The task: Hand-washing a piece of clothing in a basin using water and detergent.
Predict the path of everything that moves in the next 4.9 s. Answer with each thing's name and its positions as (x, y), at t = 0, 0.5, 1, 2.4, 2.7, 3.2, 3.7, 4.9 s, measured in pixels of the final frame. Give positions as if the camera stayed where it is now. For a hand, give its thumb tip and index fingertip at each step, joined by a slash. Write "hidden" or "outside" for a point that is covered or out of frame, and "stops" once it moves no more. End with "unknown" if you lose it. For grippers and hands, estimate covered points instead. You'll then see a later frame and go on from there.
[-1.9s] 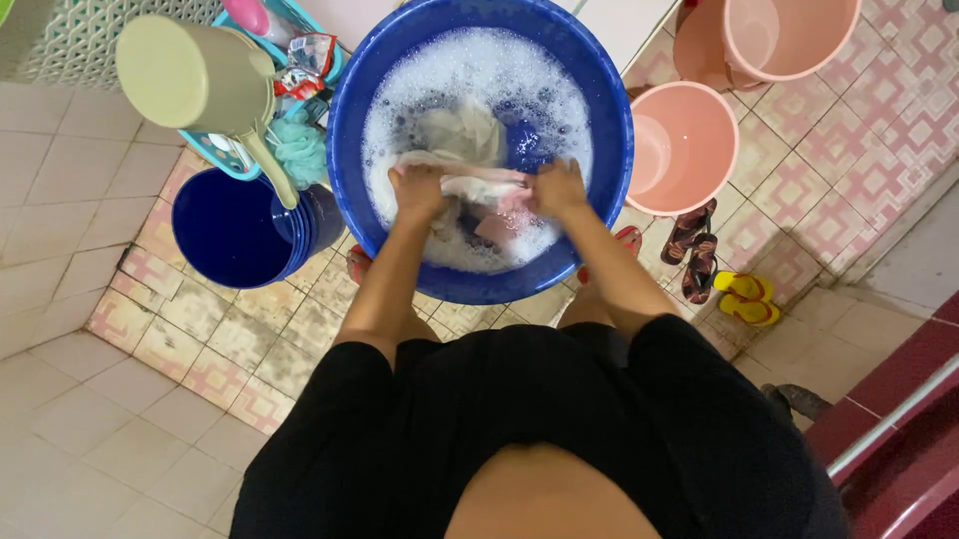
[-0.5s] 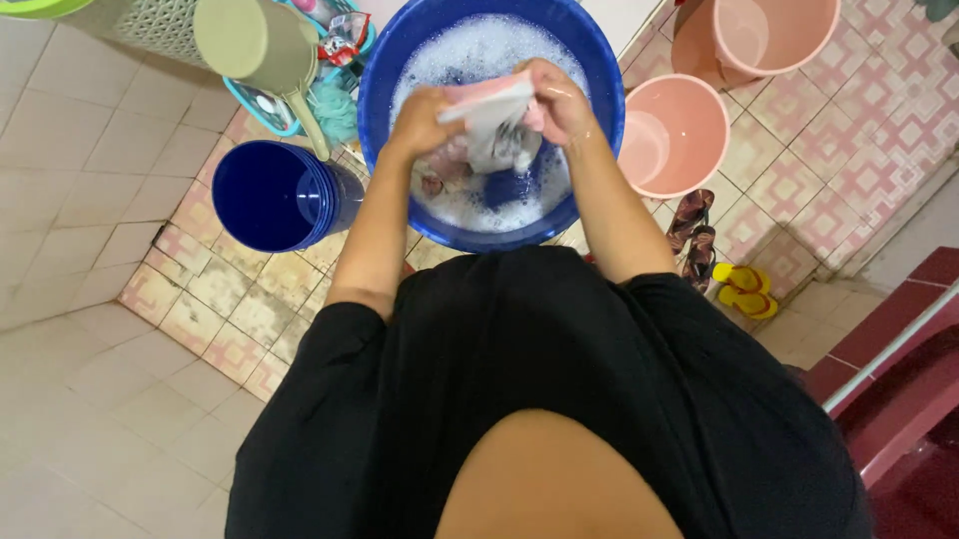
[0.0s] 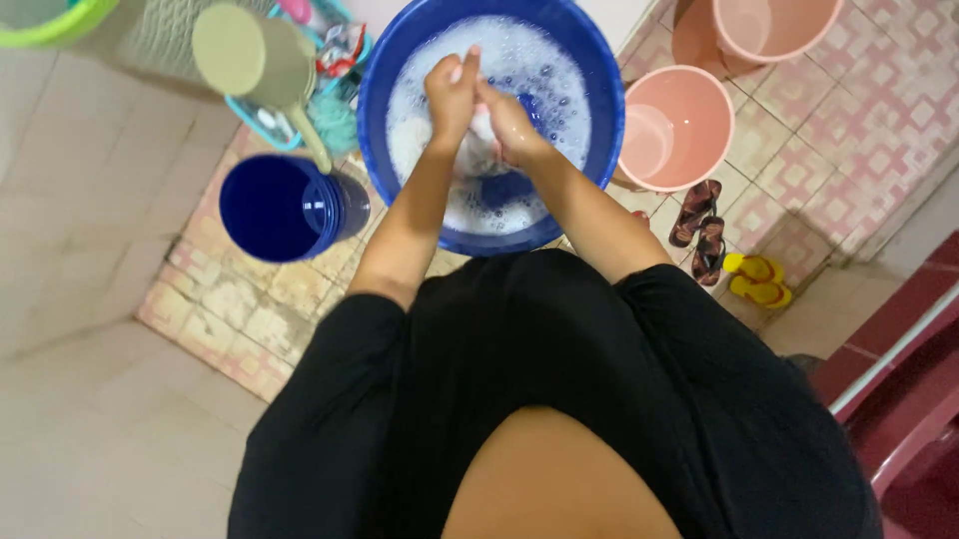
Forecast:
pink and white garment: (479, 138) (474, 153) (506, 143) (488, 170) (481, 162) (517, 146) (531, 115) (541, 103)
left hand: (476, 56)/(466, 76) (471, 180)/(462, 159) (490, 117)/(485, 113) (481, 185)/(469, 181) (467, 201)/(471, 197) (501, 145)/(498, 125) (532, 111)/(536, 80) (490, 129)/(485, 114)
right hand: (485, 77)/(467, 93) (485, 132)/(490, 130) (487, 86)/(482, 103) (493, 226)/(483, 180) (493, 220)/(483, 178) (513, 177)/(516, 163) (577, 75)/(549, 76) (624, 48)/(597, 50)

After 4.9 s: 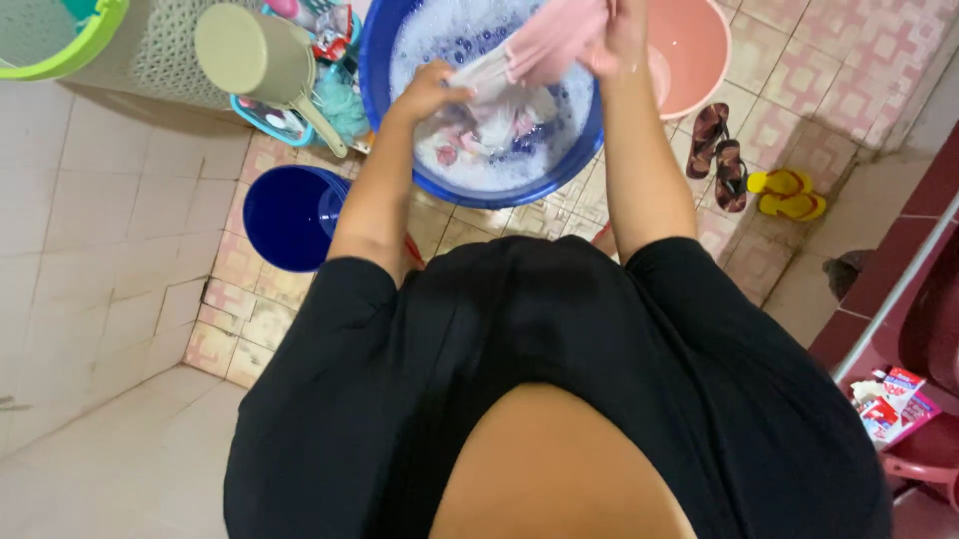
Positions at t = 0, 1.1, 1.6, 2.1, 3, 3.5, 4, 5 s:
pink and white garment: (524, 60) (509, 172) (487, 145) (493, 41) (499, 53) (489, 78) (502, 49) (493, 52)
left hand: (478, 99)/(470, 85) (485, 207)/(482, 198) (471, 128)/(475, 119) (458, 49)/(454, 28) (464, 49)/(453, 42) unknown
right hand: outside (527, 224)/(524, 204) (516, 149)/(523, 130) (513, 2)/(494, 3) unknown

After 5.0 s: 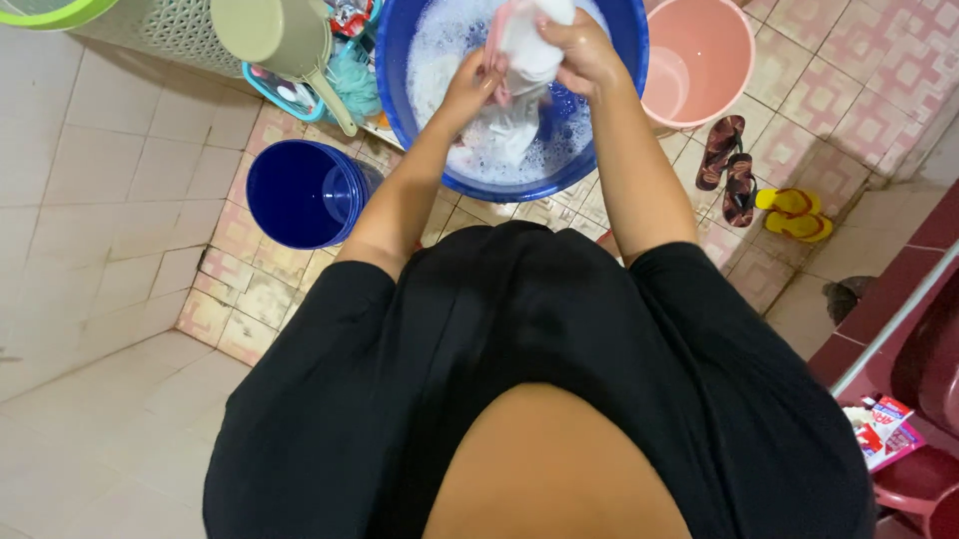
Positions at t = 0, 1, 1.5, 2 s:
pink and white garment: (520, 63) (522, 154) (532, 147) (504, 132)
left hand: (504, 65)/(501, 51) (525, 114)/(511, 115) (562, 114)/(554, 91) (549, 89)/(535, 80)
right hand: (530, 27)/(521, 15) (530, 114)/(526, 124) (559, 95)/(534, 101) (515, 96)/(488, 112)

